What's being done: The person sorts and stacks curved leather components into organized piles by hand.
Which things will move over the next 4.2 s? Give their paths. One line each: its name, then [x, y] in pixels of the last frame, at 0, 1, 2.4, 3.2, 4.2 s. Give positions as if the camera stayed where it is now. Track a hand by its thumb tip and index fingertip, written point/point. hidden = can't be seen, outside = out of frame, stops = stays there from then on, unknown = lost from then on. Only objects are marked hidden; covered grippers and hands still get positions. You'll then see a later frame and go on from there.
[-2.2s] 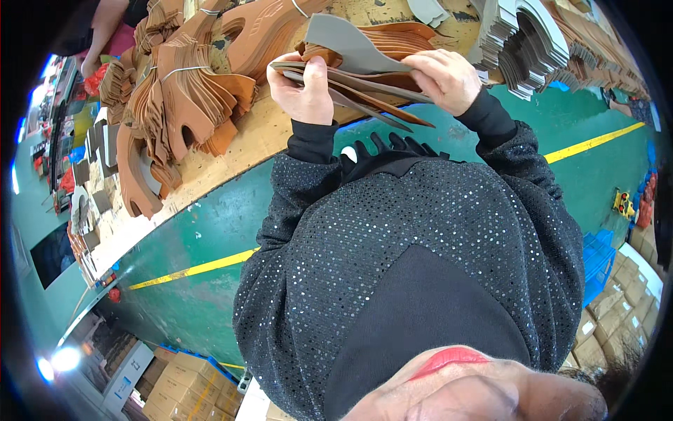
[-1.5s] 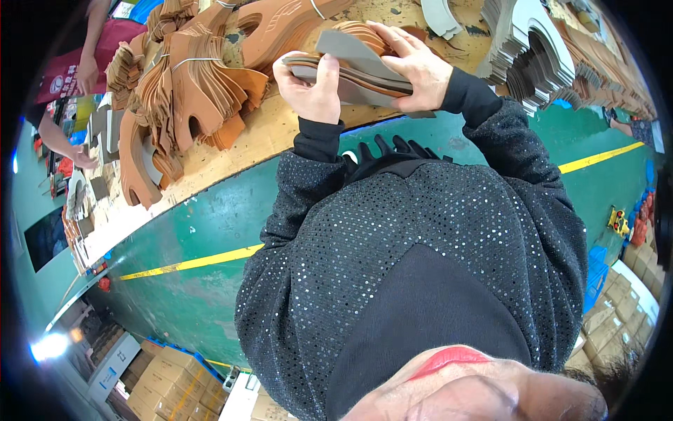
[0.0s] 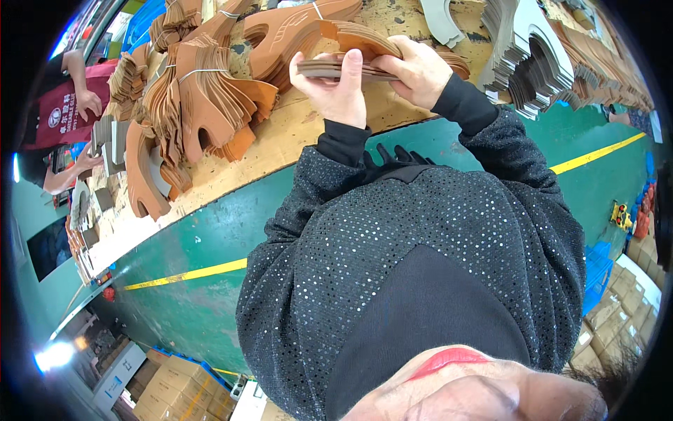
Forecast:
stack of brown leather pieces: [365, 41] [367, 88] [398, 59] [398, 54] [389, 41]
interleaved brown and gray leather stack: [355, 72] [336, 124] [391, 110] stops
gray curved leather piece: hidden hidden outside [473, 9] [416, 69]
left hand: [350, 56]/[306, 54] [341, 138]/[319, 119] [384, 39]/[338, 29] [388, 40]/[342, 28] [373, 41]/[343, 28]
right hand: [395, 81]/[378, 62] [387, 114]/[372, 103] [417, 7]/outside [477, 46]/[469, 24] [464, 99]/[457, 87]

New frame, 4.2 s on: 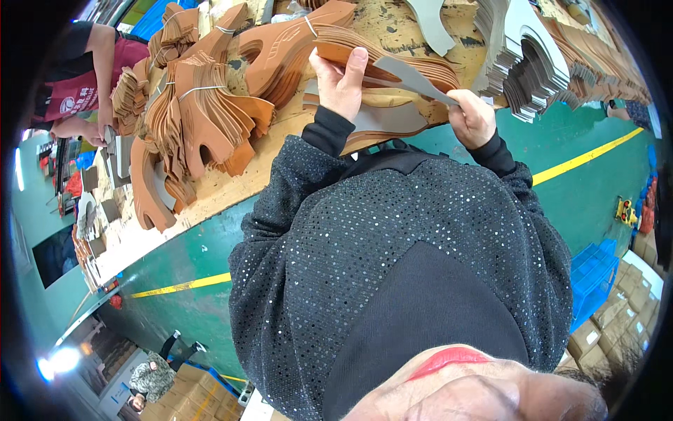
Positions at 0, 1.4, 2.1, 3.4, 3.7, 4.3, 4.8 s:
interleaved brown and gray leather stack: hidden [384, 85] [378, 88] [383, 99] [382, 91] [393, 84] [386, 91]
gray curved leather piece: [410, 78] [390, 60] [376, 75] [378, 92] [363, 74] [371, 65] [357, 74]
gray curved leather piece: [428, 16] [428, 16] [428, 16] outside outside outside outside
left hand: [365, 54]/[335, 42] [390, 65]/[339, 49] [373, 62]/[334, 51] [367, 69]/[322, 50] [371, 67]/[326, 52] [386, 64]/[327, 48] [374, 67]/[328, 50]
right hand: [459, 107]/[452, 94] [444, 82]/[439, 69] [423, 92]/[413, 73] [414, 25]/[428, 11] [426, 24]/[435, 12] [419, 24]/[441, 12] [430, 22]/[446, 15]

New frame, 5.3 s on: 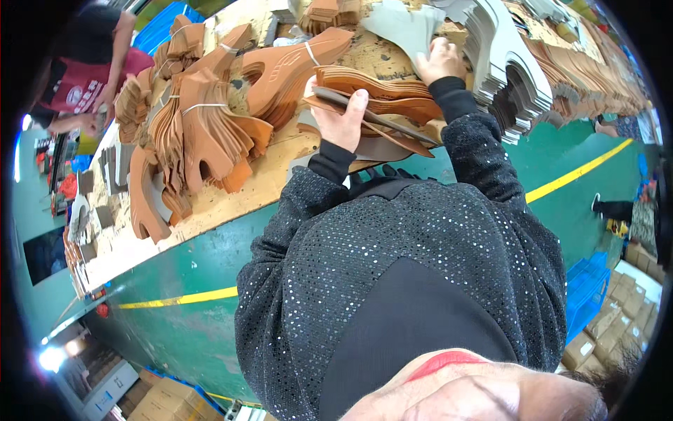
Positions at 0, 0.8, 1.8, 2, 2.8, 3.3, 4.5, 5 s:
stack of brown leather pieces: [381, 88] [366, 92] [375, 105] [379, 102] [386, 111] [381, 87] [378, 85] [376, 78]
interleaved brown and gray leather stack: [376, 122] [359, 124] [365, 129] [362, 128] [374, 123] [377, 123] [374, 122] [381, 117]
gray curved leather piece: [410, 27] [408, 12] [375, 79] [372, 72] [369, 90] [364, 94] [364, 95] [358, 88]
left hand: [363, 94]/[329, 78] [338, 91]/[304, 76] [340, 92]/[311, 75] [335, 95]/[309, 80] [367, 103]/[323, 81] [373, 106]/[319, 84] [369, 90]/[327, 89] [371, 90]/[323, 86]
right hand: [417, 54]/[437, 45] [414, 46]/[427, 34] [414, 97]/[405, 85] [418, 91]/[408, 77] [418, 99]/[406, 90] [416, 113]/[401, 101] [413, 110]/[397, 98] [374, 77]/[366, 52]

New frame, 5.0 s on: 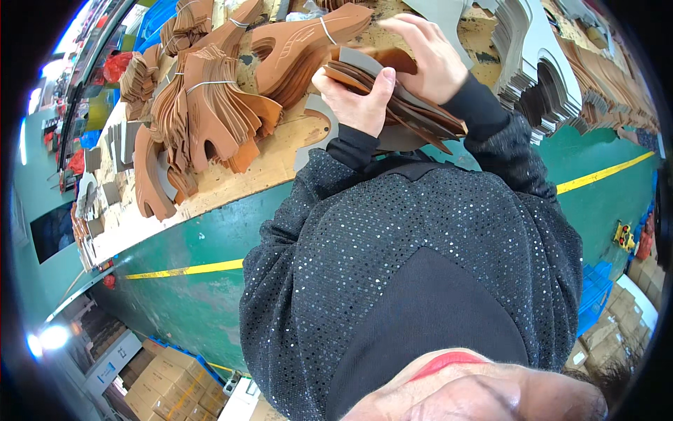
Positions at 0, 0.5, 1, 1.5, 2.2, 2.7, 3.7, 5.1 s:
stack of brown leather pieces: [397, 59] [379, 33] [362, 32] [355, 28] [374, 53] [380, 61] [391, 63] [406, 72]
interleaved brown and gray leather stack: [400, 101] [400, 98] [403, 97] [401, 100] [399, 99] [395, 89] stops
gray curved leather piece: [376, 68] [371, 59] [377, 51] [381, 40] hidden hidden hidden hidden
gray curved leather piece: [446, 15] [446, 15] [446, 15] [446, 15] [446, 15] [446, 15] [446, 15] [424, 34]
left hand: [391, 71]/[338, 63] [391, 70]/[341, 60] [396, 65]/[347, 56] [394, 76]/[341, 55] [391, 63]/[323, 48] [373, 58]/[317, 49] [370, 63]/[340, 49] [369, 67]/[341, 51]
right hand: [395, 57]/[387, 30] [378, 49]/[378, 32] [392, 49]/[378, 41] [384, 58]/[376, 34] [386, 70]/[369, 45] [400, 94]/[387, 54] [412, 65]/[414, 36] [465, 80]/[451, 65]

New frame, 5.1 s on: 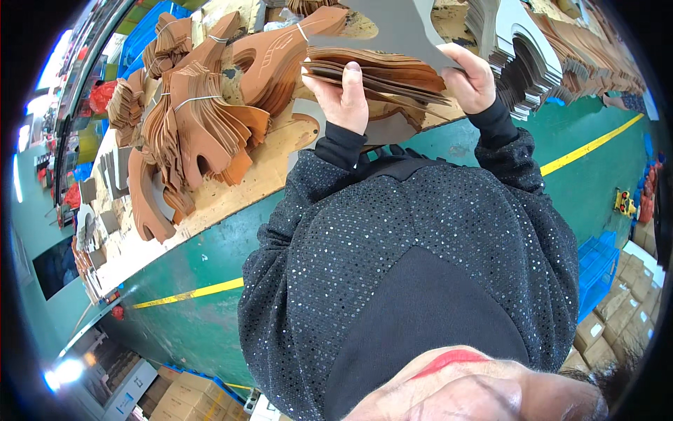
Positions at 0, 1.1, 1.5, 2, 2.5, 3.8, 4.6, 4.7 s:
stack of brown leather pieces: [387, 65] [397, 80] [400, 81] [387, 54] [371, 51] [347, 50] [354, 57] [355, 57]
gray curved leather piece: [400, 26] [372, 43] [376, 52] [369, 66] [367, 65] hidden hidden hidden
left hand: [350, 65]/[321, 53] [349, 69]/[320, 56] [347, 70]/[315, 59] [353, 70]/[324, 64] [364, 67]/[316, 62] [367, 58]/[312, 62] [353, 61]/[311, 64] [353, 61]/[311, 65]
right hand: [445, 65]/[430, 52] [425, 63]/[411, 50] [438, 61]/[417, 51] [424, 81]/[407, 67] [391, 63]/[390, 53] [365, 66]/[360, 50] [369, 72]/[367, 71] [371, 72]/[368, 72]

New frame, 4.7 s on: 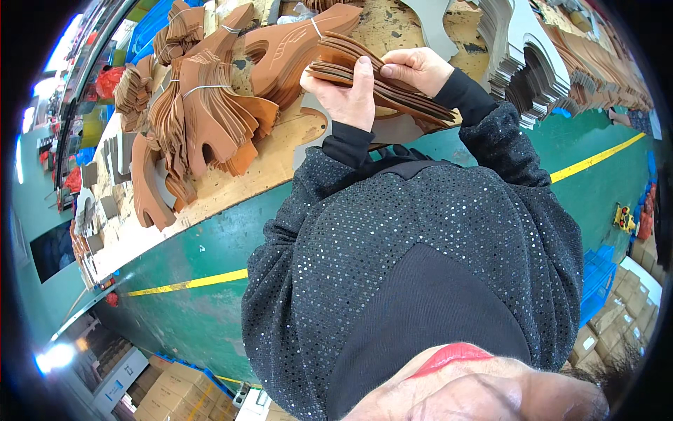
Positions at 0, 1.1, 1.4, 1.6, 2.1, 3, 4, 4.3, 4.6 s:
stack of brown leather pieces: [368, 55] [372, 39] [393, 51] stops
left hand: [365, 59]/[322, 61] [364, 51]/[327, 45] [367, 55]/[324, 48] [366, 53]/[319, 47] [363, 58]/[329, 56] [361, 60]/[329, 61] unknown
right hand: [382, 71]/[379, 71] [375, 47]/[383, 30] [417, 25]/[437, 14] [425, 31]/[443, 24] [434, 26]/[447, 18] [436, 26]/[454, 17] [440, 30]/[453, 23] stops

